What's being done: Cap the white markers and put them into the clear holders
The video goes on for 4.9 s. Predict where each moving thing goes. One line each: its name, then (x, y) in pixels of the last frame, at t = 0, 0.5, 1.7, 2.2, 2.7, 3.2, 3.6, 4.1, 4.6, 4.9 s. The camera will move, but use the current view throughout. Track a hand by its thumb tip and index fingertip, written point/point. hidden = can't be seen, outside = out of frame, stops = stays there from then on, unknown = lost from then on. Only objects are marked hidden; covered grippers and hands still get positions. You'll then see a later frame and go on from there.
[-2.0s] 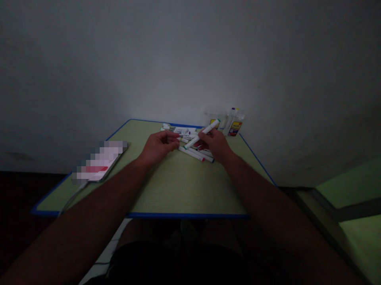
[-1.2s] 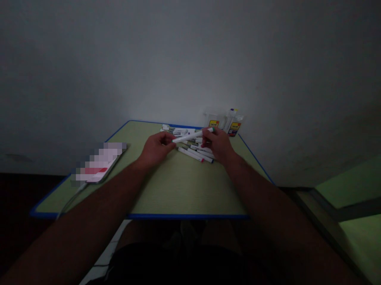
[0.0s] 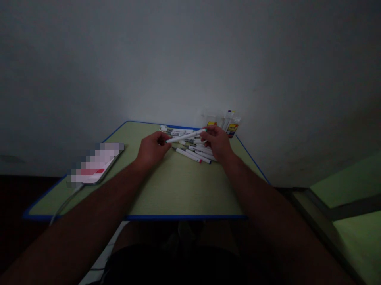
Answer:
white marker with green ends: (186, 135) (191, 135) hidden (232, 121) stops
left hand: (170, 144)/(169, 141) (169, 145)/(169, 142) (171, 144)/(171, 144) (170, 143)/(170, 144) (170, 144)/(171, 143) (170, 143)/(171, 143) (170, 143)/(171, 143) (158, 137)/(160, 138) (146, 135)/(147, 131) (146, 136)/(148, 133)

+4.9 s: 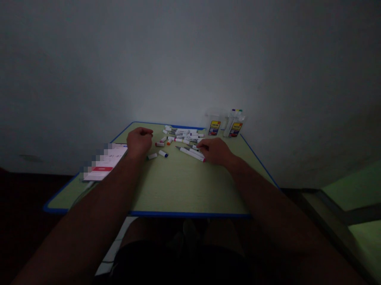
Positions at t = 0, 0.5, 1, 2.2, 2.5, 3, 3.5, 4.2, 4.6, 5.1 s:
white marker with pink end: (192, 154) (192, 154) (188, 154) (196, 145) (196, 145) (197, 144) (200, 146) (199, 147) (198, 147) (196, 146)
white cap with red end: (160, 144) (160, 144) hidden (162, 145) (161, 146) (162, 139) (171, 138) (170, 138) (173, 140) (185, 149)
left hand: (150, 136)/(152, 133) (153, 140)/(156, 137) (156, 142)/(158, 139) (162, 146)/(162, 144) (162, 147)/(161, 145) (161, 141)/(161, 141) (170, 140)/(171, 137) (172, 141)/(172, 138) (175, 143)/(174, 139) (184, 150)/(185, 148)
right hand: (201, 148)/(196, 147) (197, 155)/(192, 154) (195, 161)/(192, 155) (198, 147)/(193, 143) (198, 147)/(193, 143) (198, 146)/(192, 136) (199, 145)/(194, 141) (199, 146)/(194, 143) (198, 146)/(195, 142) (192, 139)/(193, 141)

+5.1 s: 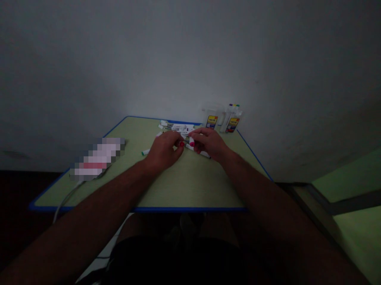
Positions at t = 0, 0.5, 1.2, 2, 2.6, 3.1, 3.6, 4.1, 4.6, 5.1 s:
white marker with pink end: (192, 141) (194, 139) (198, 135) (199, 136) (203, 132) (209, 130) (212, 124) (203, 128) (201, 130) (201, 131)
white cap with red end: (181, 144) (166, 131) (166, 144) (169, 145) stops
left hand: (180, 145)/(181, 143) (169, 134)/(166, 131) (164, 144)/(163, 143) (152, 140)/(151, 140) (155, 152)/(157, 149) (156, 146)/(157, 144) (156, 141)/(156, 141) (155, 140)/(155, 141) stops
right hand: (188, 134)/(189, 136) (191, 133)/(192, 134) (197, 135)/(197, 132) (198, 136)/(197, 133) (204, 134)/(204, 131) (206, 134)/(211, 129) (210, 132)/(214, 126) (205, 139)/(206, 134) (204, 141)/(205, 137) (204, 141)/(205, 137)

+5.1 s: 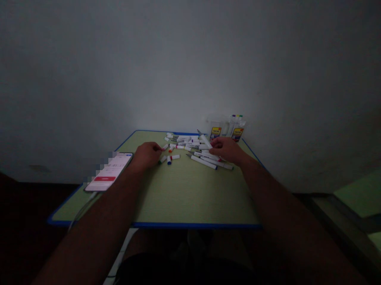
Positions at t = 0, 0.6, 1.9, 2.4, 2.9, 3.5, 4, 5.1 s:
white marker with pink end: (206, 142) (203, 151) (204, 149) (203, 145) (203, 144) (201, 144) (202, 143) (206, 149)
left hand: (160, 151)/(162, 152) (160, 151)/(161, 152) (166, 144)/(170, 143) (176, 144)/(183, 142) (178, 153)/(180, 152) (178, 147)/(179, 146) (181, 145)/(180, 141) (176, 145)/(177, 144)
right hand: (209, 152)/(210, 148) (208, 159)/(207, 157) (208, 155)/(208, 154) (207, 153)/(208, 152) (206, 152)/(207, 152) (203, 152)/(205, 151) (203, 151)/(204, 149) (203, 147)/(201, 144)

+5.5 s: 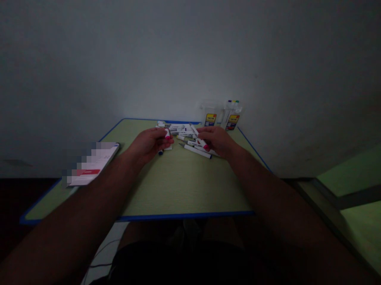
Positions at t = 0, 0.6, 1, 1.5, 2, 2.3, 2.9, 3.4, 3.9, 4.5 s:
white marker with pink end: (199, 139) (199, 139) (198, 139) (198, 136) (196, 135) (191, 136) (190, 139) (189, 140) (189, 138) (187, 132)
white cap with pink end: (168, 135) (169, 136) (169, 137) (168, 136) (167, 134) (167, 135) (174, 139) (175, 140) (170, 135) (168, 132)
left hand: (168, 133)/(169, 132) (170, 134)/(170, 133) (169, 134)/(170, 133) (169, 133)/(170, 133) (169, 134)/(168, 134) (169, 134)/(169, 135) (174, 137)/(172, 139) (176, 139)/(172, 140) (175, 137)/(171, 133) (172, 136)/(169, 129)
right hand: (196, 137)/(193, 134) (195, 138)/(192, 134) (196, 138)/(192, 134) (197, 139)/(194, 135) (198, 137)/(196, 136) (198, 138)/(197, 138) (195, 140)/(194, 140) (195, 142)/(193, 141) (193, 144)/(197, 138) (198, 135)/(201, 131)

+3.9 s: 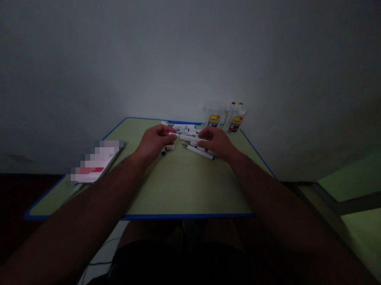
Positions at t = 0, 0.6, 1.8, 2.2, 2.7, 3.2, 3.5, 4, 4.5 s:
white marker with pink end: (192, 139) (190, 133) (190, 130) (190, 130) (191, 132) (191, 132) (192, 128) (190, 132) (186, 132)
white cap with pink end: (173, 135) (171, 132) (172, 128) (172, 129) (174, 132) (174, 132) (174, 126) (176, 127) (168, 130)
left hand: (178, 137)/(175, 133) (176, 136)/(172, 129) (170, 128)/(169, 124) (170, 128)/(166, 127) (172, 133)/(167, 131) (172, 132)/(168, 131) (174, 130)/(171, 122) (180, 132)/(173, 125) (170, 132)/(168, 126)
right hand: (196, 145)/(200, 139) (201, 136)/(204, 132) (202, 133)/(204, 129) (202, 133)/(204, 130) (202, 134)/(204, 131) (200, 132)/(204, 131) (202, 133)/(205, 128) (200, 140)/(200, 136) (197, 138)/(198, 132)

